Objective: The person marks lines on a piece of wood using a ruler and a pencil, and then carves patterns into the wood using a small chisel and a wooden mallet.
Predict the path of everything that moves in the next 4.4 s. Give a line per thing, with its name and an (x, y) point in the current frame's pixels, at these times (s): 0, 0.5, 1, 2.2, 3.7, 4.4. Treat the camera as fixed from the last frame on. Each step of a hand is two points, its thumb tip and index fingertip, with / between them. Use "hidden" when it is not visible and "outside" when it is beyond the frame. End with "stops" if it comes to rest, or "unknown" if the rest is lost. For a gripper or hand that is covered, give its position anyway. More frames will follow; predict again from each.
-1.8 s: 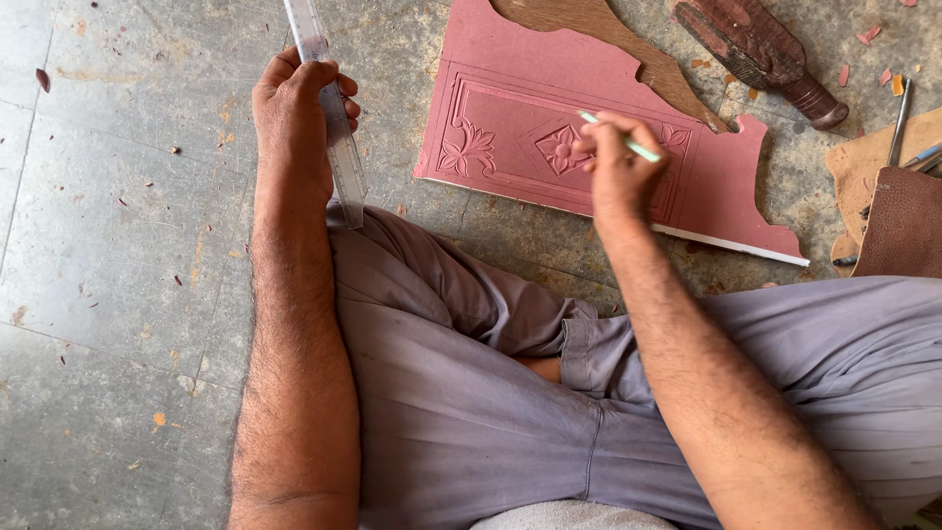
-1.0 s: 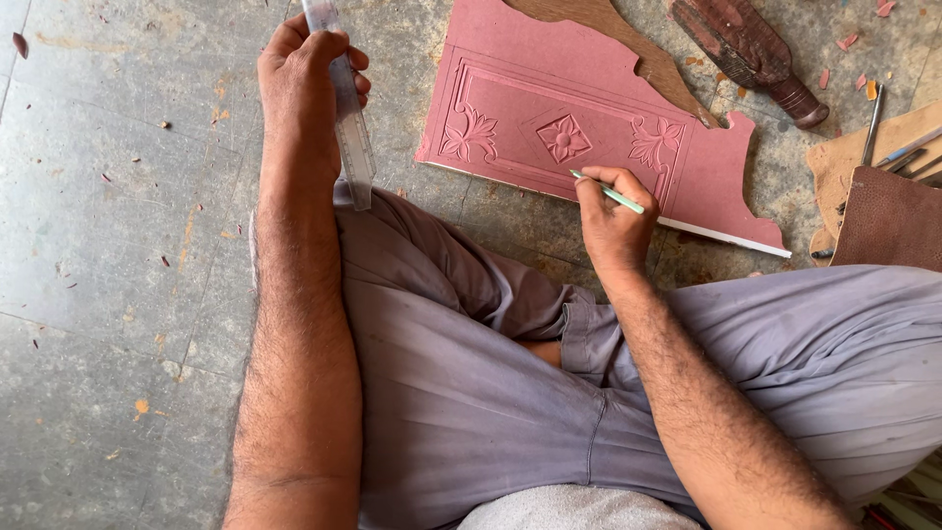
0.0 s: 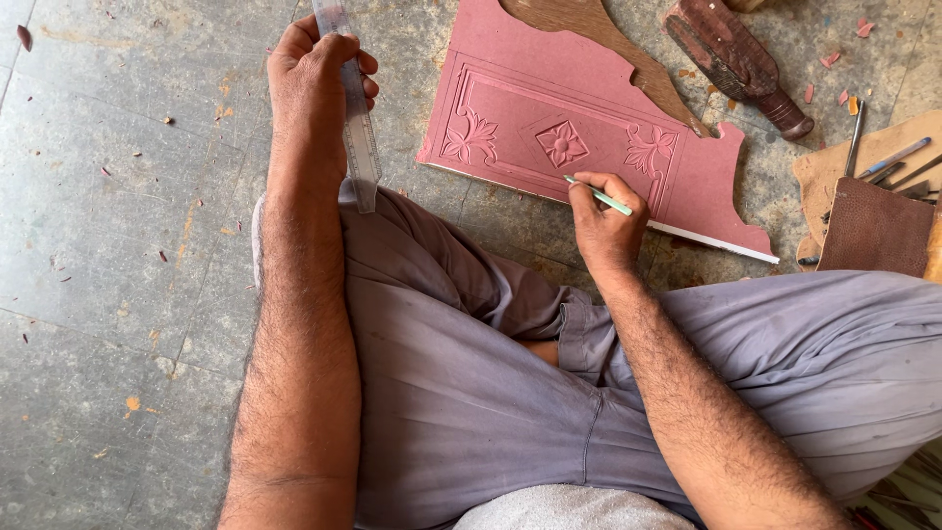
clear plastic ruler: (344, 74) (345, 75) (344, 75) (348, 77) (366, 60) (457, 87)
mint green pencil: (599, 196) (604, 192) (599, 190) (633, 177) (727, 127) (586, 133)
left hand: (347, 42)/(345, 15) (346, 43)/(346, 19) (344, 43)/(342, 16) (345, 43)/(343, 17) (352, 17)/(366, 18) (460, 60)/(464, 59)
right hand: (581, 187)/(578, 179) (585, 183)/(581, 175) (581, 183)/(577, 177) (611, 166)/(610, 158) (690, 118)/(685, 112) (555, 145)/(554, 145)

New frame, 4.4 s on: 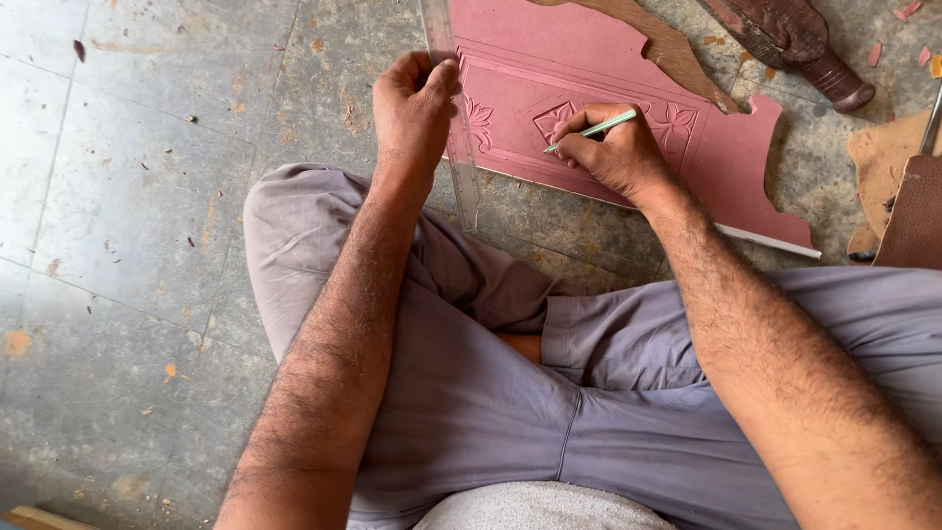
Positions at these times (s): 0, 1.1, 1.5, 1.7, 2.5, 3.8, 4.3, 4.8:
clear plastic ruler: (449, 91) (456, 109) (456, 110) (457, 109) (458, 113) (512, 132) stops
mint green pencil: (592, 131) (578, 141) (578, 142) (567, 130) (547, 120) (619, 146) (588, 142) (580, 143)
left hand: (448, 64)/(455, 62) (458, 66)/(463, 66) (459, 67)/(463, 67) (458, 70)/(462, 71) (458, 72)/(460, 74) (529, 179)/(481, 77) (543, 175)/(491, 85) (543, 173)/(502, 87)
right hand: (558, 145)/(558, 145) (546, 153)/(545, 154) (545, 153)/(544, 155) (535, 138)/(537, 144) (510, 124)/(515, 132) (589, 145)/(585, 148) (569, 144)/(566, 139) (563, 149)/(560, 138)

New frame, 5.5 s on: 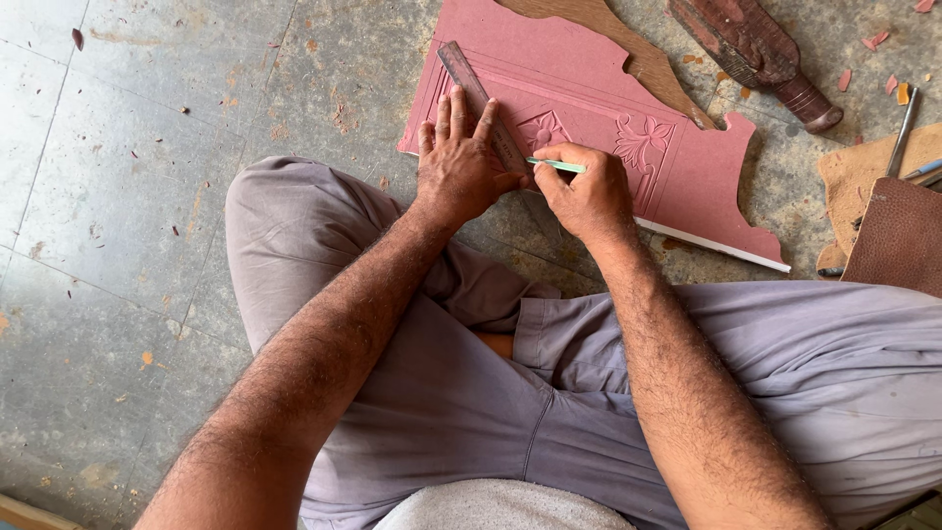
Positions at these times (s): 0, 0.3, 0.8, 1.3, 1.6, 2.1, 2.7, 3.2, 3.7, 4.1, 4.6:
mint green pencil: (556, 165) (557, 165) (570, 160) (556, 168) (557, 168) (570, 167) (576, 167) (593, 153) (591, 155) (574, 164) (563, 170)
right hand: (540, 167)/(538, 156) (540, 167)/(538, 157) (551, 163)/(550, 156) (541, 170)/(538, 157) (543, 171)/(539, 160) (551, 168)/(546, 160) (558, 167)/(553, 163) (577, 150)/(568, 148) (573, 154)/(566, 150) (553, 167)/(551, 160) (546, 172)/(543, 163)

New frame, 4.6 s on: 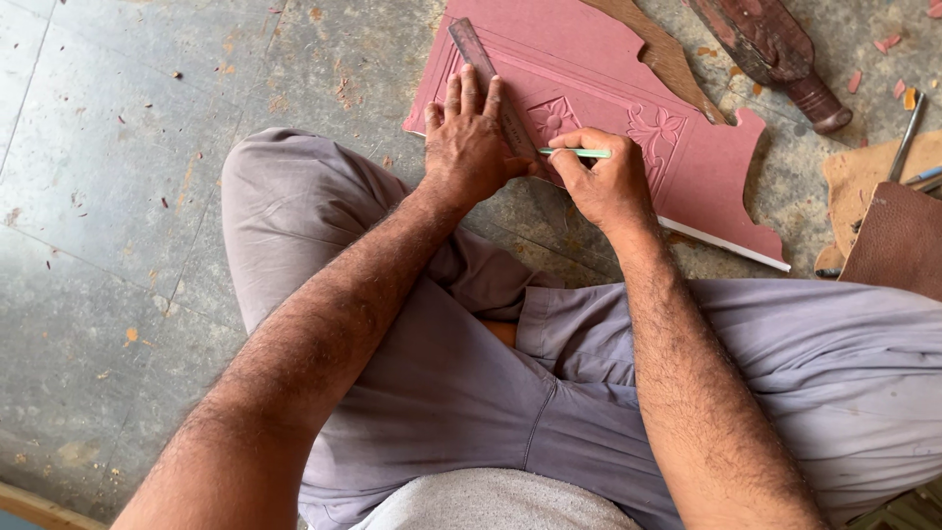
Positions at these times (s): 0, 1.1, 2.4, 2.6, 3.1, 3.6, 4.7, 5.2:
clear plastic ruler: (511, 128) (512, 128) (513, 125) (513, 128) (511, 126) (514, 125) (530, 140) (531, 143)
mint green pencil: (575, 152) (539, 115) (559, 109) (537, 97) (547, 79) (549, 92) (577, 139) (655, 120)
right hand: (558, 153)/(556, 145) (524, 113)/(522, 103) (544, 118)/(553, 131) (528, 107)/(540, 123) (526, 86)/(529, 92) (530, 94)/(529, 92) (564, 144)/(561, 142) (629, 131)/(625, 126)

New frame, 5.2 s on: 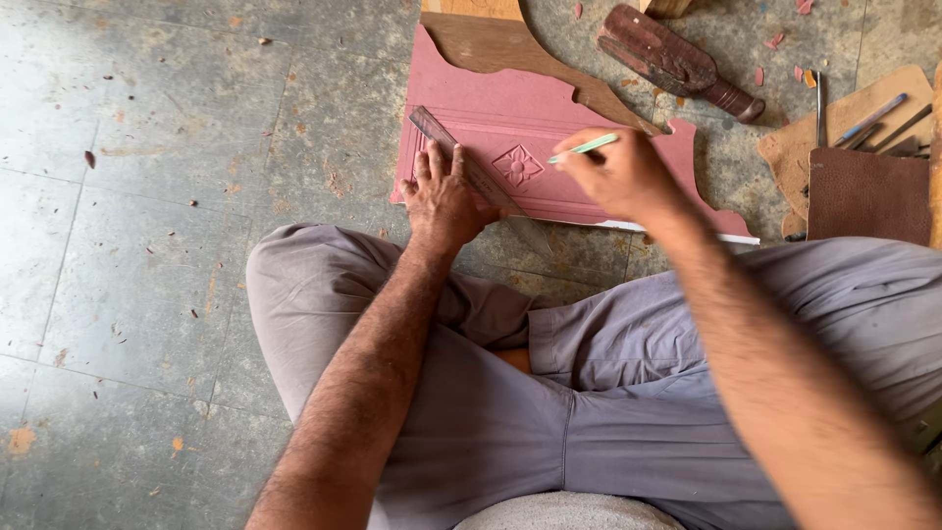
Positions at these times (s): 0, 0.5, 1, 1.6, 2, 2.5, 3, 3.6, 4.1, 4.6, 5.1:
clear plastic ruler: (490, 190) (484, 183) (482, 182) (502, 146) (498, 142) (490, 129) stops
mint green pencil: (583, 149) (574, 177) (534, 199) (554, 126) (548, 116) (549, 99) (548, 98) (547, 99) (542, 103) stops
left hand: (506, 221)/(455, 146) (501, 216)/(452, 143) (506, 204)/(447, 148) (452, 169)/(438, 155) (449, 174)/(434, 162) (446, 159)/(433, 145) (452, 161)/(436, 147) (443, 157)/(463, 144) (448, 159)/(465, 140) stops
right hand: (565, 161)/(561, 159) (569, 185)/(564, 183) (523, 221)/(519, 191) (543, 142)/(542, 116) (527, 139)/(538, 101) (524, 120)/(536, 82) (523, 119)/(534, 82) (523, 120)/(533, 83) (523, 126)/(527, 90) stops

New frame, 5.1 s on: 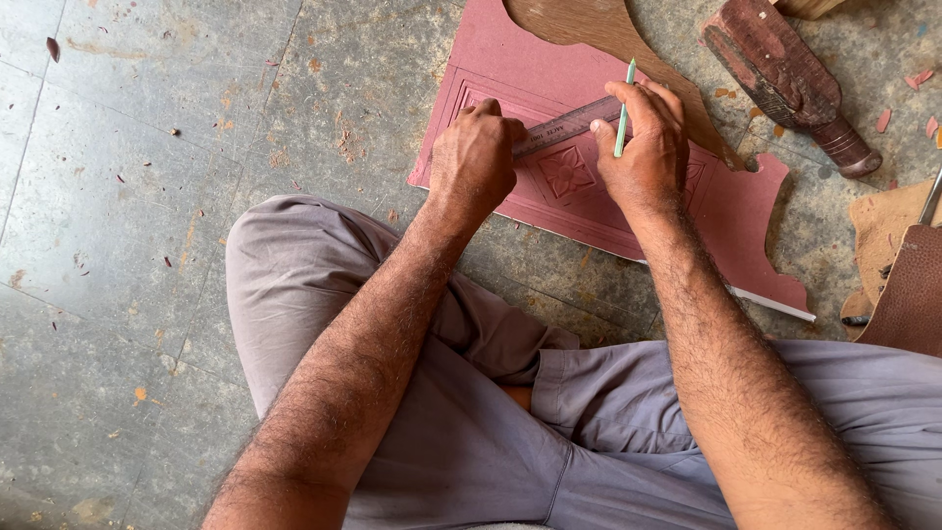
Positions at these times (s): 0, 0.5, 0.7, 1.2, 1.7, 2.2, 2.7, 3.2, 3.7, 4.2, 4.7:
mint green pencil: (624, 109) (624, 108) (625, 107) (625, 106) (637, 103) (614, 124) (592, 133) (558, 147) (577, 139) (619, 123) (620, 122)
left hand: (499, 153)/(522, 134) (499, 150)/(522, 134) (499, 149)/(522, 135) (494, 145)/(512, 142) (502, 132)/(548, 126) (509, 132)/(545, 131) (507, 147)/(548, 134) (535, 154)/(546, 138) (508, 147)/(548, 131) (505, 143)/(549, 131) (500, 143)/(549, 131)
right hand: (595, 128)/(612, 89) (593, 127)/(610, 87) (595, 126)/(611, 88) (594, 127)/(610, 86) (613, 108)/(618, 81) (589, 119)/(588, 130) (570, 129)/(567, 138) (544, 145)/(537, 149) (565, 138)/(559, 144) (595, 120)/(591, 129) (601, 114)/(594, 126)

